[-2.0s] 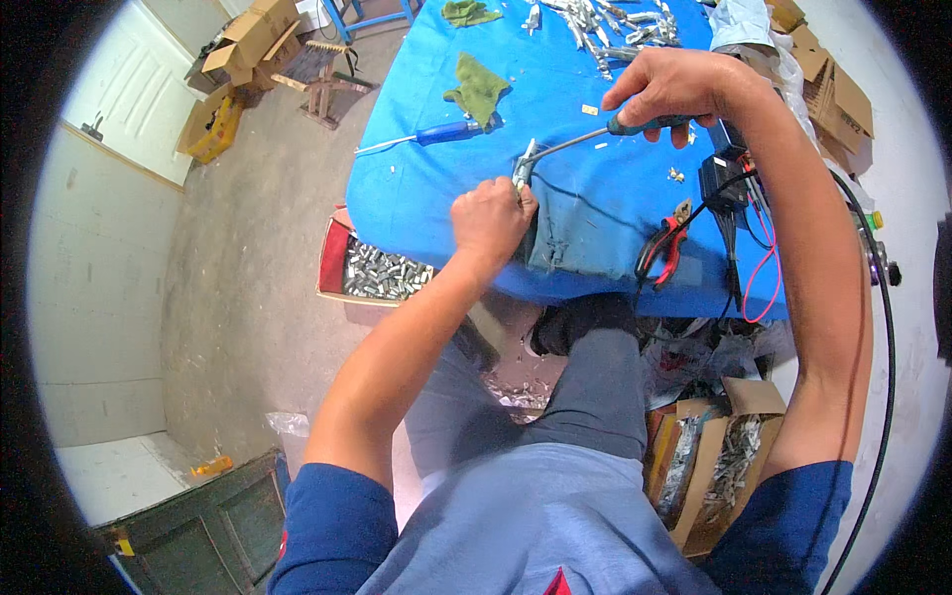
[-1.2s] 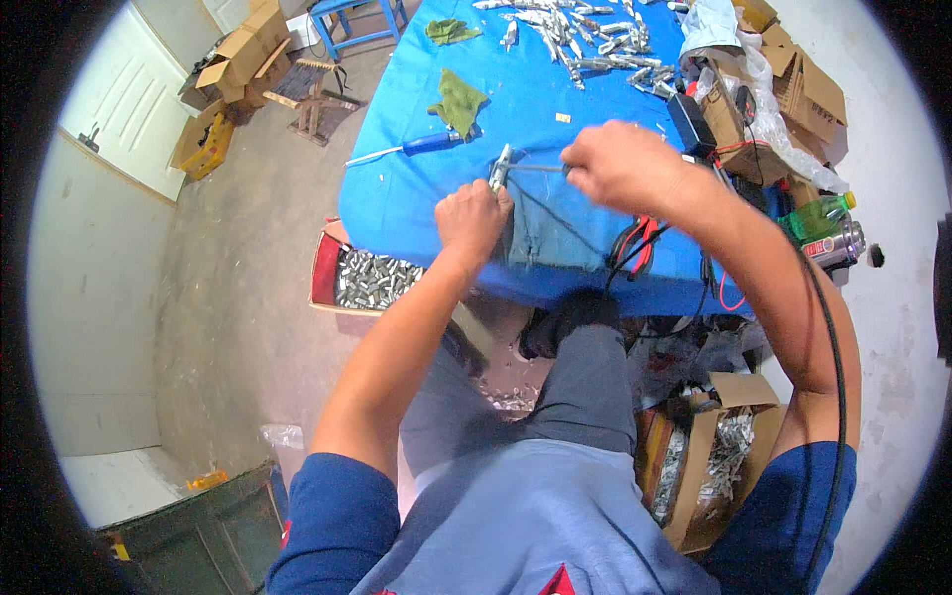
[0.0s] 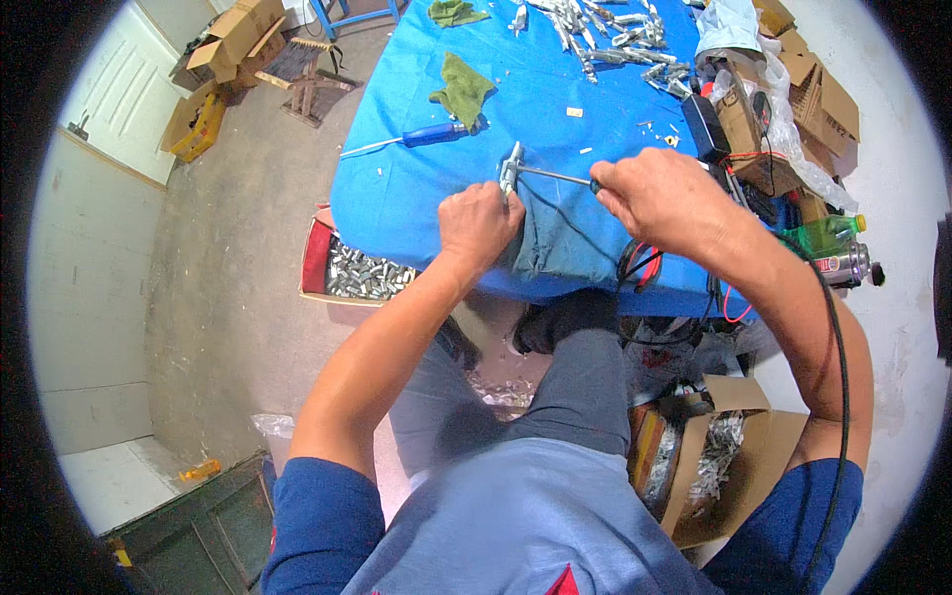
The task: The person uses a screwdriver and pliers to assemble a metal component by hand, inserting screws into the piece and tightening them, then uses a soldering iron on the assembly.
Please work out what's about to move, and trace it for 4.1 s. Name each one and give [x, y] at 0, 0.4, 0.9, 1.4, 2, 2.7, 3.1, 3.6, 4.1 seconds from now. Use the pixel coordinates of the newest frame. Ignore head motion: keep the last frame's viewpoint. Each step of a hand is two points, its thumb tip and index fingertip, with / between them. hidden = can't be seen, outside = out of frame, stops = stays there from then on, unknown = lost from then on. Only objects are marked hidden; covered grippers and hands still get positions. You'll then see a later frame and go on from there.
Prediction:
teal-handled screwdriver: [593, 184] [603, 210] [602, 233] [618, 211] [545, 178] [571, 200] [611, 305] [612, 327] [611, 321]
silver metal component with pin tip: [510, 171] [508, 163] [507, 170] [504, 165] [490, 195] [507, 244] [503, 251] stops
left hand: [512, 196]/[492, 205] [507, 187]/[487, 196] [507, 191]/[481, 199] [502, 186]/[478, 202] [470, 197]/[489, 232] [499, 256]/[499, 287] [504, 273]/[491, 296] [508, 276]/[491, 296] [511, 278]/[495, 298]
right hand: [603, 195]/[611, 185] [617, 215]/[604, 214] [625, 232]/[603, 232] [628, 243]/[614, 235] [526, 205]/[526, 203] [570, 229]/[573, 216] [639, 347]/[633, 306] [645, 361]/[633, 331] [644, 346]/[633, 318]

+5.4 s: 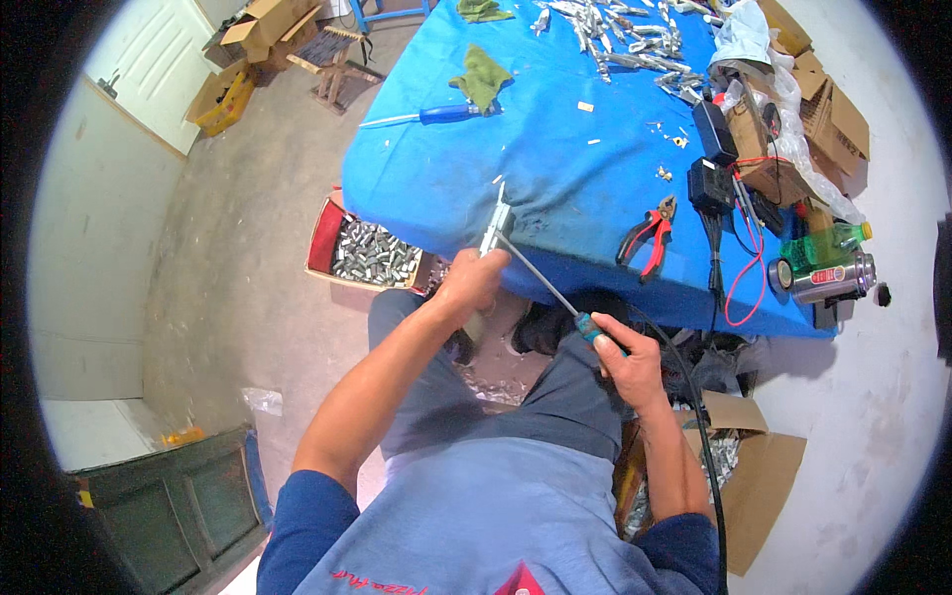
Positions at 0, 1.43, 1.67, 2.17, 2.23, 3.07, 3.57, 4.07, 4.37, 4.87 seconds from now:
teal-handled screwdriver: [576, 314] [569, 303] [572, 303] [570, 304] [572, 305] [588, 270] [543, 211] [549, 193] [550, 182] [519, 183]
silver metal component with pin tip: [495, 225] [495, 215] [494, 218] [497, 215] [498, 216] [496, 216] [521, 217] [531, 212] [539, 206] [529, 205]
left hand: [506, 256]/[488, 270] [509, 245]/[491, 259] [509, 247]/[489, 263] [510, 249]/[499, 266] [509, 250]/[502, 268] [514, 247]/[498, 263] [529, 252]/[519, 265] [549, 284]/[523, 288] [483, 212]/[459, 228] [503, 202]/[476, 207]
right hand: [597, 342]/[591, 324] [587, 324]/[579, 308] [587, 339]/[588, 304] [586, 331]/[584, 303] [588, 330]/[584, 306] [583, 308]/[583, 299] [529, 249]/[530, 234] [540, 238]/[540, 219] [567, 225]/[557, 214] [558, 212]/[542, 202]

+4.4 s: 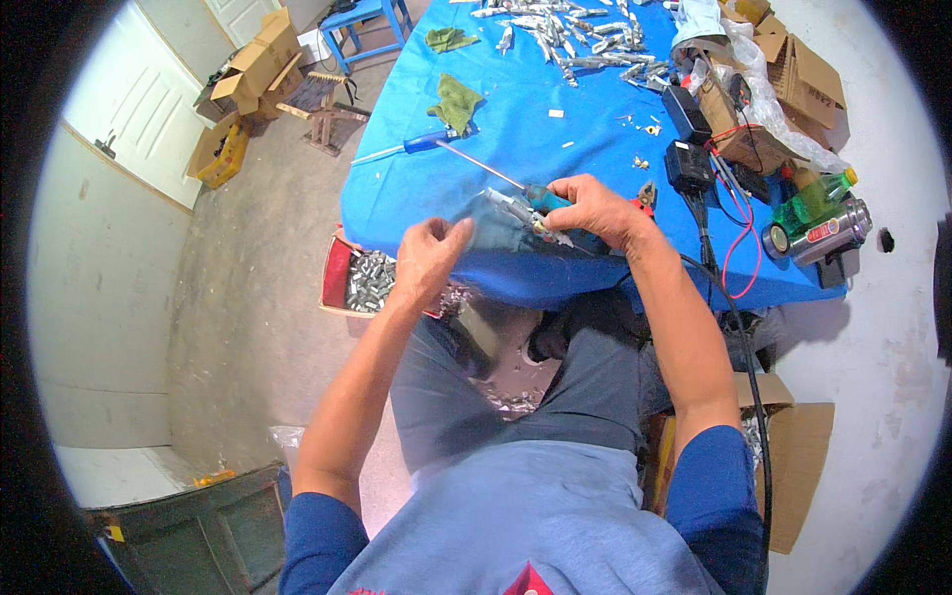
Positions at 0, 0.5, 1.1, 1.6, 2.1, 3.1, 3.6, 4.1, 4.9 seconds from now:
teal-handled screwdriver: [525, 189] [499, 194] [601, 166] [589, 272] [582, 264] [589, 258] [597, 236] [597, 252] [578, 225]
silver metal component with pin tip: [519, 213] [513, 212] [515, 203] [514, 197] [512, 194] [512, 192] stops
left hand: [469, 227]/[452, 246] [488, 216]/[465, 224] [487, 228]/[471, 232] [489, 227]/[476, 233] [493, 228]/[479, 234] [495, 223]/[480, 230] stops
right hand: [547, 226]/[537, 218] [539, 216]/[524, 210] [617, 198]/[607, 181] [617, 302]/[611, 277] [605, 298]/[602, 270] [612, 282]/[607, 259] [629, 243]/[616, 236] [624, 269]/[616, 252] [609, 239]/[597, 220]

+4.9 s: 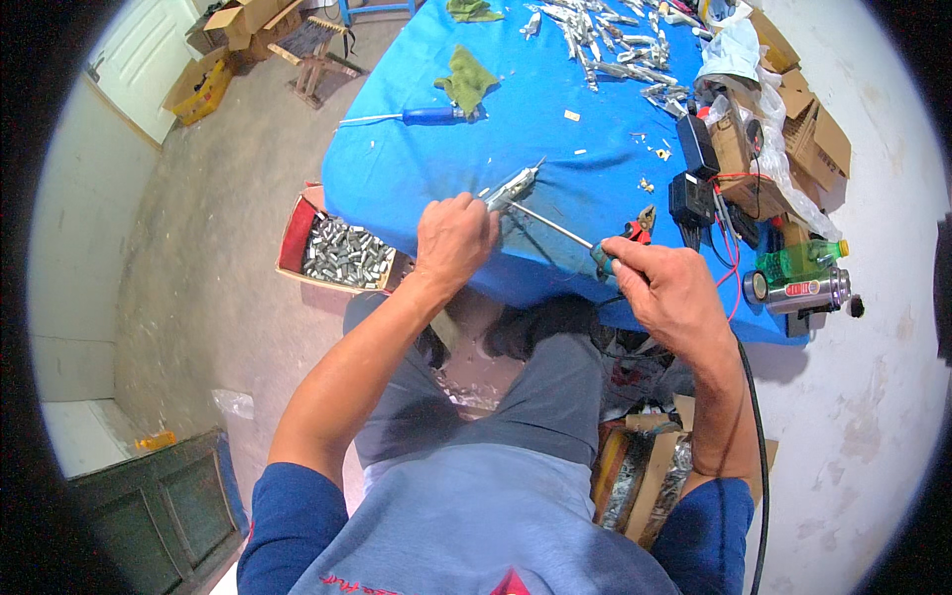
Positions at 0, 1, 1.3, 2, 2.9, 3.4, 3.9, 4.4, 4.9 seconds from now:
teal-handled screwdriver: [593, 248] [606, 256] [602, 249] [593, 225] [650, 200] [566, 154] stops
flat silver metal piece: hidden hidden hidden hidden hidden [513, 222] [545, 264] hidden hidden
left hand: [495, 216]/[477, 224] [497, 218]/[479, 223] [498, 217]/[481, 223] [498, 215]/[481, 222] [498, 218]/[483, 231] [511, 244]/[494, 255] [505, 271]/[478, 285] [439, 328]/[436, 348] [456, 325]/[449, 345]
right hand: [621, 268]/[610, 244] [629, 279]/[626, 254] [625, 272]/[623, 247] [617, 230]/[608, 226] [662, 227]/[661, 208] [525, 199]/[548, 196] [578, 206]/[568, 194] [591, 446]/[586, 441] [736, 500]/[734, 502]

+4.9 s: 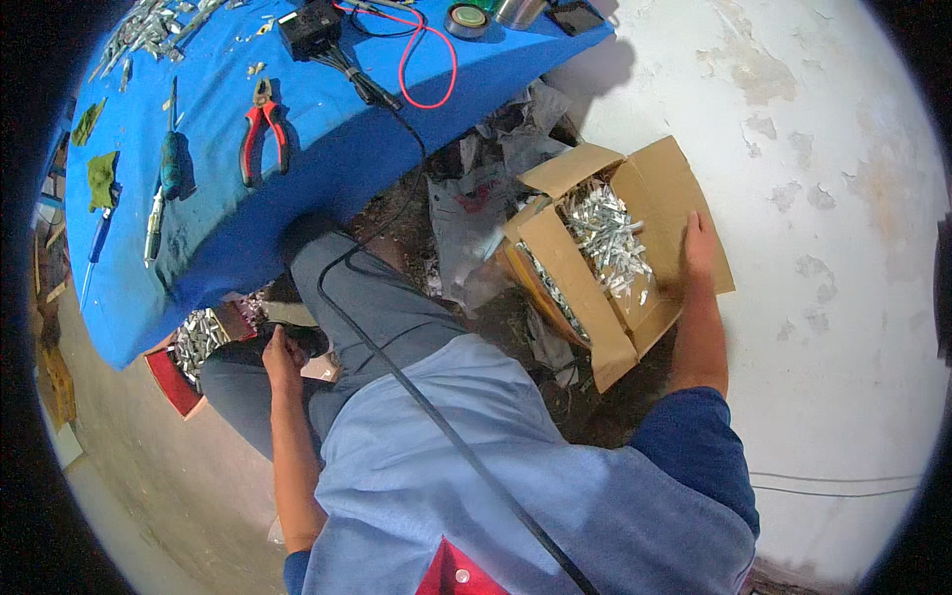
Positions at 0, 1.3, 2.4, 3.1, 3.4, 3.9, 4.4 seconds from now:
silver metal component with pin tip: [155, 223] [166, 233] [273, 327] [319, 340] [324, 343] [327, 369] [325, 367]
left hand: [276, 322]/[288, 341] [275, 343]/[291, 354] [275, 366]/[307, 376] [344, 361]/[338, 356] [344, 360]/[344, 361] [346, 367]/[352, 379] [341, 369]/[345, 388]
right hand: [684, 220]/[685, 223] [154, 239]/[171, 207] [278, 340]/[275, 333] [318, 369]/[325, 354] [313, 346]/[299, 325] [337, 364]/[330, 354] [333, 366]/[324, 358]

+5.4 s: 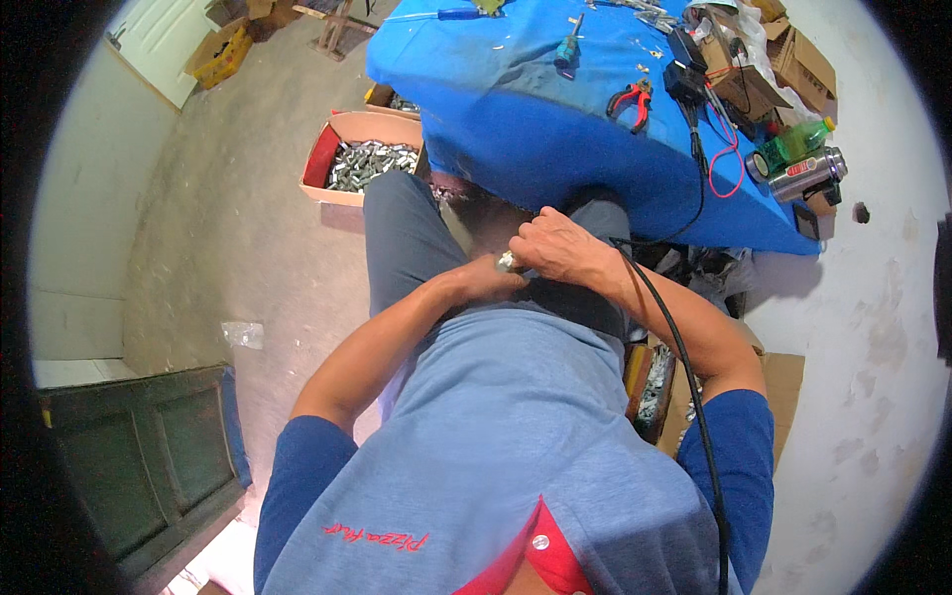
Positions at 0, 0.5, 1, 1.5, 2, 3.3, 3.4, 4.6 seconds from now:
silver metal component with pin tip: [507, 262] [498, 248] [483, 232] [482, 237] [475, 238] [483, 226] [481, 225] [522, 268]
left hand: [532, 282]/[522, 285] [512, 257]/[503, 268] [491, 242]/[489, 256] [491, 240]/[480, 251] [492, 241]/[490, 254] [486, 227]/[491, 269] [485, 226]/[491, 268] [529, 282]/[511, 279]
right hand: [526, 258]/[530, 255] [514, 247]/[519, 243] [489, 237]/[504, 242] [489, 236]/[489, 249] [485, 232]/[481, 256] [492, 206]/[491, 229] [493, 204]/[489, 228] [609, 263]/[607, 260]

